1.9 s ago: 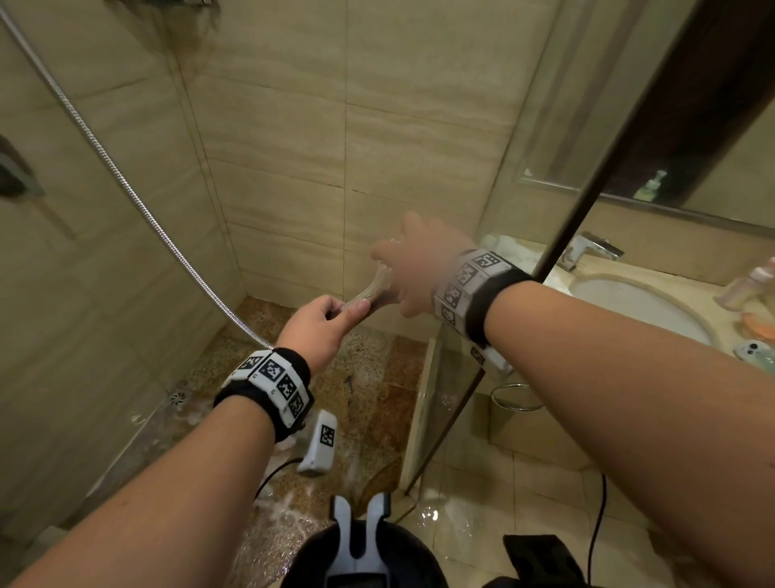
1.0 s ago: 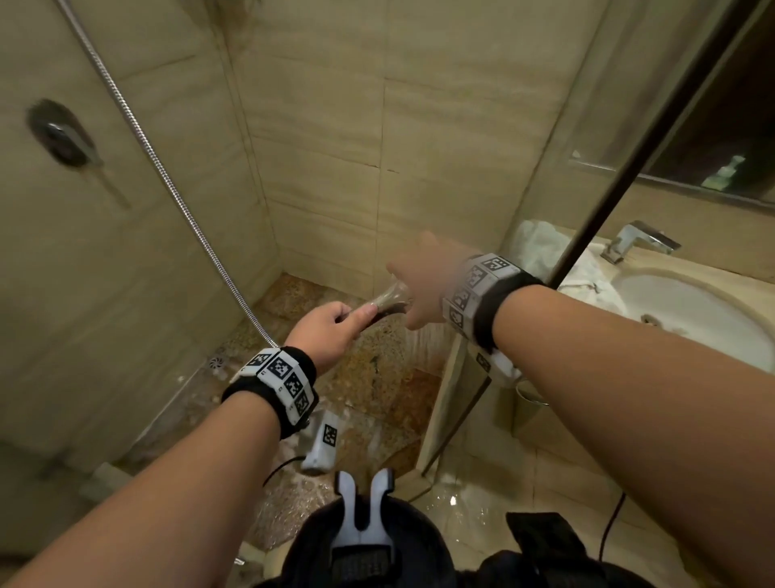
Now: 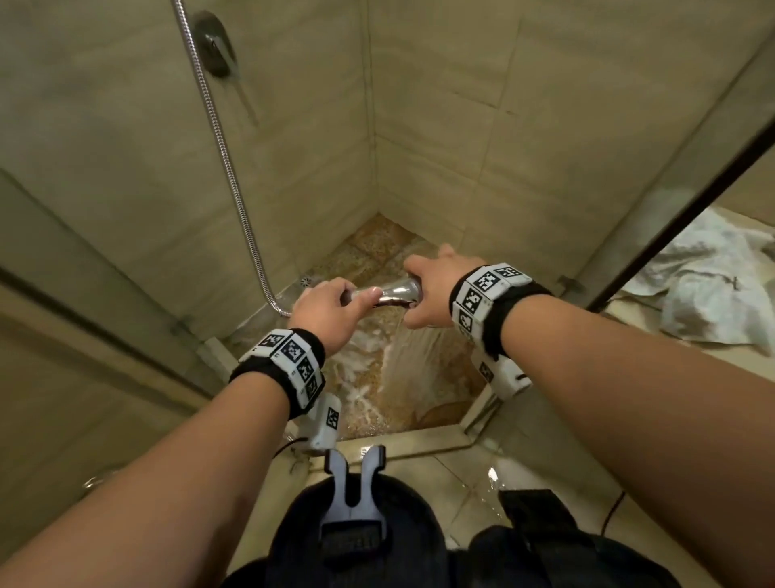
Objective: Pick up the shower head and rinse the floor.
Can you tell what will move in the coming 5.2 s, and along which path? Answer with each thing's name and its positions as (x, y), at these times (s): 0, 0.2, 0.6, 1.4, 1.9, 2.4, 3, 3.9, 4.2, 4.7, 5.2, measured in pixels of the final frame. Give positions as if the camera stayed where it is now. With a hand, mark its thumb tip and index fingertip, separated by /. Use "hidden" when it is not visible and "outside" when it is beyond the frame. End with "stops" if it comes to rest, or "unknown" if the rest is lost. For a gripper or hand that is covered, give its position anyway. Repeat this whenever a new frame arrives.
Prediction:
chrome handheld shower head with hose: (400, 292) (373, 299) (352, 305) (349, 288) (335, 296) (323, 293) (326, 287) (415, 231) (441, 206) (446, 192) (429, 187)
left hand: (376, 287)/(351, 310) (351, 292)/(333, 311) (330, 295)/(317, 310) (337, 290)/(316, 296) (324, 301)/(301, 302) (312, 298)/(290, 295) (303, 306)/(292, 290) (391, 254)/(386, 244) (417, 237)/(410, 226) (424, 226)/(415, 215) (409, 222)/(397, 212)
right hand: (405, 322)/(415, 290) (378, 329)/(390, 299) (354, 335)/(366, 300) (368, 307)/(372, 284) (355, 318)/(355, 293) (342, 314)/(345, 290) (344, 310)/(346, 283) (434, 246)/(437, 220) (461, 221)/(459, 189) (469, 205)/(459, 164) (456, 202)/(433, 161)

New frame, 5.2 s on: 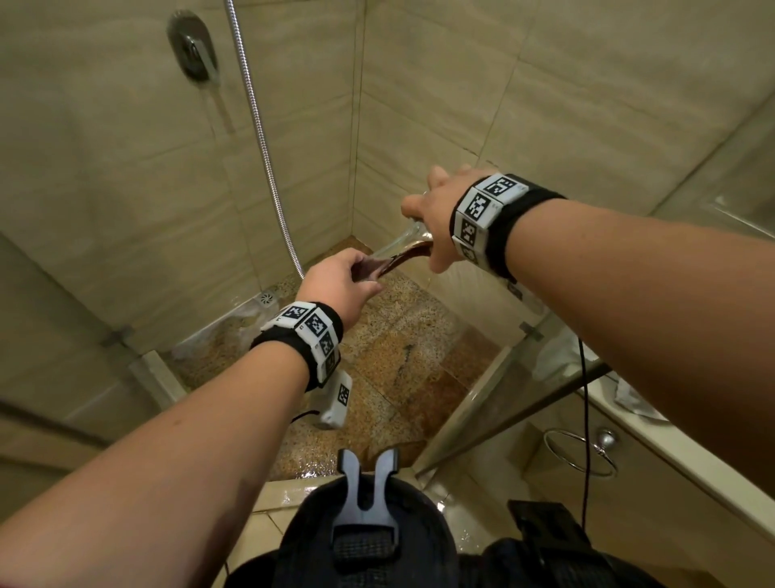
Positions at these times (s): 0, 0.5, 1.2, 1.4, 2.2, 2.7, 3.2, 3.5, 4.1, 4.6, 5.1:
chrome handheld shower head with hose: (408, 247) (368, 212) (323, 232) (298, 254) (277, 283) (281, 289) (266, 301) (266, 306) (253, 315) (237, 329) (218, 325)
left hand: (383, 279)/(372, 267) (343, 255)/(321, 236) (290, 264)/(283, 241) (258, 275)/(238, 268) (246, 272)/(256, 284) (267, 275)/(275, 284) (238, 327)/(242, 327) (240, 385)/(238, 389) (249, 386)/(240, 392) (231, 385)/(213, 390) (202, 373)/(183, 384)
right hand: (436, 270)/(416, 221) (401, 223)/(369, 179) (343, 250)/(348, 210) (312, 274)/(327, 235) (285, 312)/(296, 276) (292, 322)/(298, 294) (277, 323)/(286, 313) (270, 334)/(283, 323) (230, 328)/(256, 331) (224, 332)/(241, 334) (214, 320)/(218, 327)

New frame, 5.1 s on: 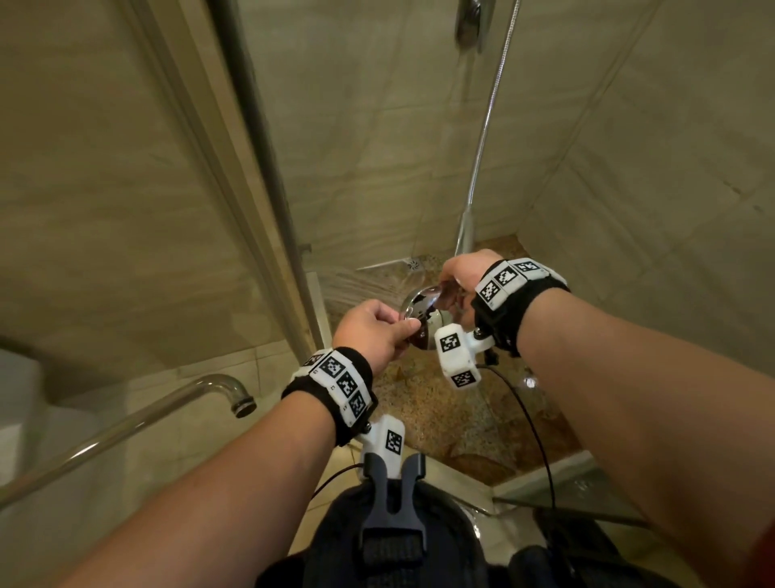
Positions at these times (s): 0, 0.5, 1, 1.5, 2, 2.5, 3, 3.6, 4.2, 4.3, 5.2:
chrome handheld shower head with hose: (444, 286) (469, 266) (485, 265) (483, 266) (490, 280) (535, 291) (589, 294) (554, 286) (531, 259) (531, 258) (534, 245)
left hand: (415, 322)/(398, 325) (434, 297)/(428, 297) (409, 284)/(414, 290) (396, 277)/(403, 282) (402, 274)/(412, 277) (424, 273)/(431, 279) (460, 274)/(465, 279) (449, 268)/(456, 272) (448, 257)/(452, 261) (449, 254)/(453, 259) (538, 215)/(529, 223)
right hand: (442, 280)/(443, 287) (472, 262)/(477, 268) (486, 254)/(491, 257) (480, 255)/(484, 259) (481, 268)/(490, 273) (529, 292)/(540, 292) (592, 297)/(599, 298) (548, 285)/(561, 291) (527, 255)/(541, 250) (528, 255)/(542, 249) (527, 259)/(540, 243)

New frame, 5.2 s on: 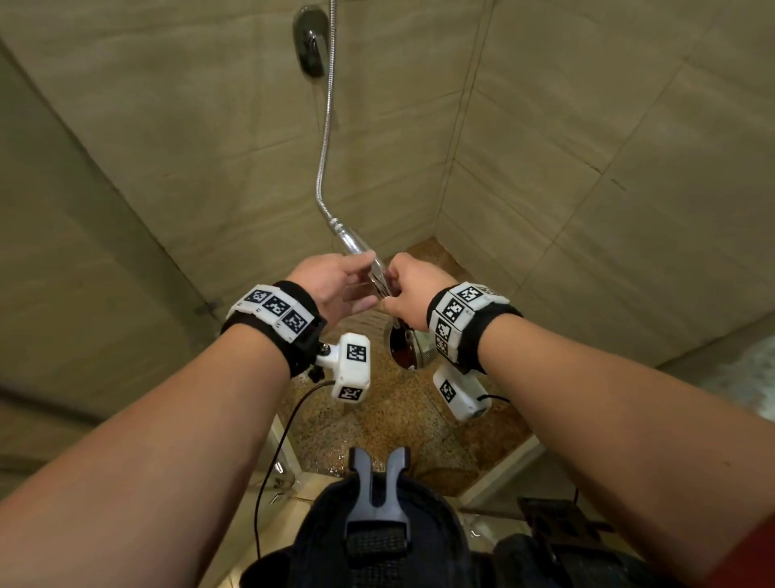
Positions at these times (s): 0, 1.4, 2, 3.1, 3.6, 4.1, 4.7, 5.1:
chrome handheld shower head with hose: (385, 285) (374, 318) (388, 303) (506, 284) (583, 289) (593, 267) (535, 296) (424, 314)
left hand: (377, 257)/(374, 264) (372, 294)/(367, 299) (354, 281)/(352, 280) (446, 298)/(457, 258) (501, 306)/(510, 300) (514, 291)/(517, 285) (460, 312)/(464, 305) (356, 308)/(365, 309)
right hand: (382, 300)/(393, 280) (381, 340)/(385, 320) (415, 282)/(417, 322) (541, 255)/(537, 283) (621, 250)/(632, 264) (618, 227)/(650, 244) (548, 263)/(566, 298) (432, 292)/(440, 326)

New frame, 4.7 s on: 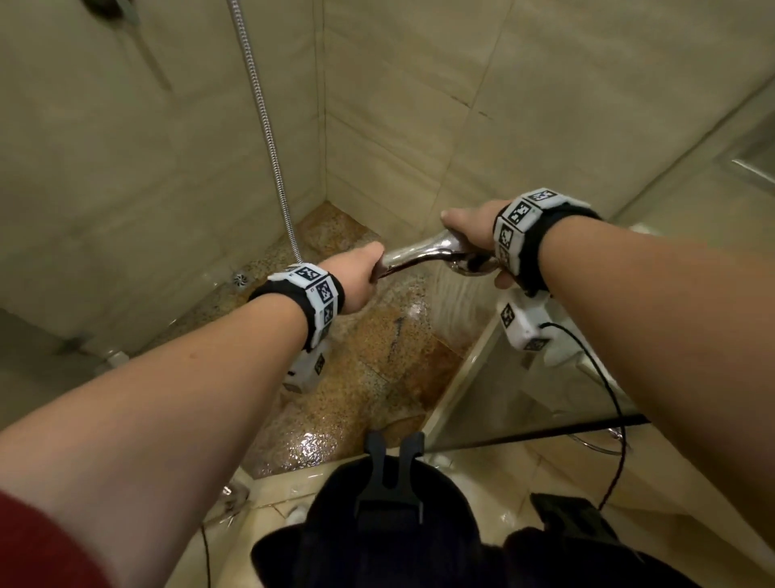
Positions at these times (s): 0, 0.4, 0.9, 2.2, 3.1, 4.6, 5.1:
chrome handheld shower head with hose: (438, 247) (332, 294) (245, 263) (326, 245) (291, 327) (314, 258) (356, 159)
left hand: (369, 281)/(372, 273) (253, 308)/(263, 305) (137, 280)/(176, 270) (262, 285)/(254, 274) (260, 364)/(232, 352) (276, 292)/(262, 279) (324, 188)/(316, 180)
right hand: (443, 211)/(467, 242) (334, 268)/(352, 302) (263, 234)/(277, 261) (319, 200)/(383, 207) (284, 294)/(334, 290) (302, 218)/(359, 212) (361, 121)/(391, 135)

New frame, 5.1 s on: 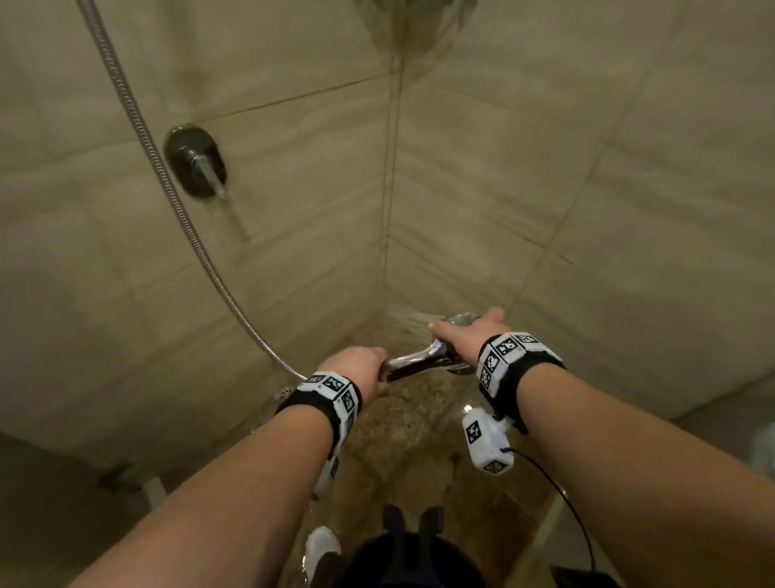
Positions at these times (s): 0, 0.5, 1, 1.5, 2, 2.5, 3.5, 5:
chrome handheld shower head with hose: (427, 356) (390, 284) (359, 240) (354, 230) (330, 232) (316, 233) (322, 223) (332, 218)
chrome shower faucet lever: (211, 177) (211, 177) (211, 177) (208, 170) (207, 179) (208, 179) (209, 188) (209, 195)
left hand: (388, 384)/(380, 374) (368, 312)/(356, 300) (272, 198)/(265, 212) (240, 176)/(227, 193) (221, 189)/(218, 197) (218, 190)/(215, 196) (221, 193)/(225, 206) (224, 202)/(230, 226)
right hand: (437, 321)/(471, 331) (389, 261)/(425, 251) (355, 219)/(373, 202) (348, 210)/(364, 193) (321, 213)/(340, 193) (307, 213)/(325, 192) (315, 203)/(331, 183) (327, 196)/(341, 174)

